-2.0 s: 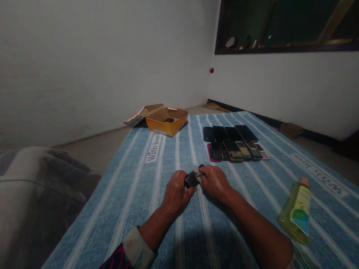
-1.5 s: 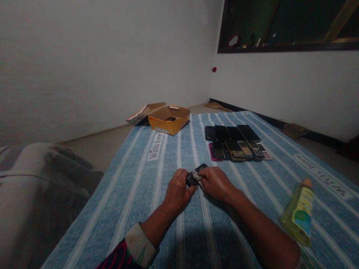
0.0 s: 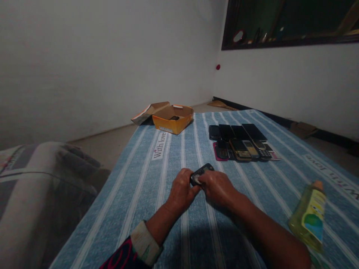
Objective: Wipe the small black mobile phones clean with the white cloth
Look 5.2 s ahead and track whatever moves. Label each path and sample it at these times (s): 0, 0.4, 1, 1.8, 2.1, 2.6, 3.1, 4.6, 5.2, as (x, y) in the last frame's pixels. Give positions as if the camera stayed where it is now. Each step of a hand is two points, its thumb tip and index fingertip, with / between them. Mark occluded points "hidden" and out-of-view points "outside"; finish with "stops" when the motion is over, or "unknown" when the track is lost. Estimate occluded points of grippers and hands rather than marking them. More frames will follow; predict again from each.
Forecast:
white cloth: (197, 179) (198, 170) (198, 176) (204, 171) (197, 175) (189, 178) (206, 171) (212, 165) (206, 166)
right hand: (203, 182)/(199, 184) (201, 173)/(197, 173) (202, 179)/(198, 180) (207, 172)/(202, 173) (200, 175)/(195, 177) (196, 182)/(190, 180) (209, 169)/(204, 170) (212, 164)/(209, 168) (210, 168)/(206, 170)

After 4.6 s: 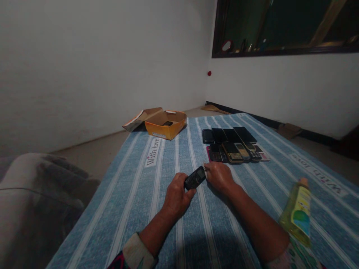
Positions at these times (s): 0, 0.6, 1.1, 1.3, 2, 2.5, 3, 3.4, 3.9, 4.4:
white cloth: (206, 170) (201, 171) (202, 172) (197, 172) (203, 169) (200, 177) (202, 170) (203, 171) (200, 170) (200, 169)
right hand: (206, 169)/(204, 173) (204, 173)/(201, 175) (206, 174)/(203, 176) (201, 175)/(197, 177) (203, 169)/(202, 174) (206, 178)/(202, 181) (205, 172)/(202, 176) (206, 174)/(203, 176) (203, 174)/(201, 176) (203, 172)/(200, 174)

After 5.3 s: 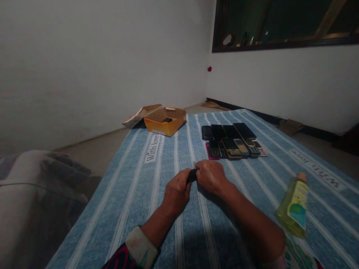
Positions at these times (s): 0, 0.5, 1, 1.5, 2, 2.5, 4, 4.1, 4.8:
small black keypad phone: (192, 175) (188, 177) (194, 174) (190, 177) (189, 179) (188, 179) (199, 170) (200, 169) (197, 168)
white cloth: (196, 165) (189, 171) (203, 166) (194, 172) (191, 174) (189, 175) (213, 171) (212, 170) (206, 167)
left hand: (188, 181)/(192, 170) (189, 182)/(189, 170) (189, 181)/(188, 168) (188, 182)/(187, 165) (190, 182)/(188, 165) (189, 182)/(188, 166) (199, 176)/(195, 176) (200, 175)/(197, 176) (201, 174)/(203, 169)
right hand: (200, 169)/(197, 172) (193, 175)/(192, 177) (207, 167)/(205, 171) (197, 174)/(196, 178) (197, 175)/(195, 179) (194, 176)/(193, 179) (210, 165)/(205, 166) (211, 165)/(206, 166) (209, 163)/(203, 168)

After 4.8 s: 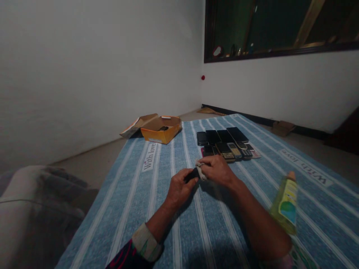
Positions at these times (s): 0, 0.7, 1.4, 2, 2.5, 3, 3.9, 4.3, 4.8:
small black keypad phone: (192, 174) (187, 182) (184, 182) (185, 181) (184, 179) (183, 178) (186, 184) (182, 189) (180, 190)
white cloth: (201, 172) (192, 173) (187, 176) (191, 174) (196, 186) (193, 180) (194, 176) (181, 185) (180, 185)
left hand: (197, 179)/(198, 174) (190, 187)/(192, 183) (189, 185)/(191, 183) (190, 185)/(192, 181) (188, 185)/(189, 179) (189, 183)/(189, 175) (185, 191)/(187, 185) (185, 190)/(187, 189) (184, 190)/(187, 189)
right hand: (203, 168)/(198, 173) (196, 176)/(192, 180) (191, 179)/(187, 178) (195, 176)/(192, 180) (195, 179)/(189, 182) (194, 175)/(188, 180) (196, 180)/(195, 180) (186, 188)/(184, 188) (185, 189)/(183, 188)

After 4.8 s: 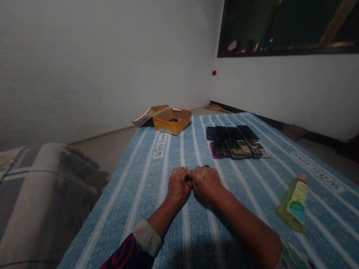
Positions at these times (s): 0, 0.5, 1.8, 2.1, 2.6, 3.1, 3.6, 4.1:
small black keypad phone: (188, 178) (192, 175) (190, 175) (195, 171) (198, 167) (203, 160) (198, 165) (200, 165)
white cloth: (189, 173) (198, 169) hidden (205, 162) (207, 169) (210, 159) (204, 162) (207, 161)
left hand: (192, 178)/(195, 178) (193, 180)/(194, 175) (192, 179)/(194, 176) (192, 180)/(193, 174) (199, 172)/(198, 175) (206, 164)/(207, 163) (201, 170)/(202, 165) (202, 169)/(204, 166)
right hand: (194, 177)/(191, 177) (200, 170)/(198, 170) (197, 173)/(194, 172) (208, 164)/(203, 164) (208, 165)/(201, 165) (212, 158)/(207, 162) (206, 162)/(203, 164) (208, 162)/(207, 164)

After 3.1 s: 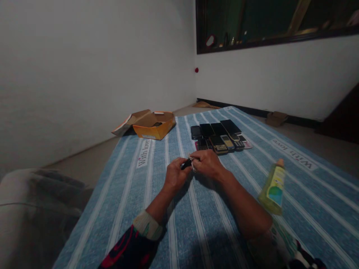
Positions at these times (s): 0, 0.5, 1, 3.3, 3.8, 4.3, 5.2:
small black keypad phone: (187, 164) (181, 171) (184, 169) (179, 174) (180, 173) (181, 174) (178, 179)
white cloth: (193, 162) (186, 166) (189, 165) hidden hidden (181, 160) (178, 172)
left hand: (190, 168)/(191, 166) (184, 174)/(186, 170) (186, 174)/(188, 170) (186, 173)/(186, 171) (185, 174)/(185, 172) (184, 175)/(184, 174) (181, 177)/(182, 176)
right hand: (195, 161)/(191, 165) (188, 166)/(187, 168) (190, 166)/(190, 168) unknown

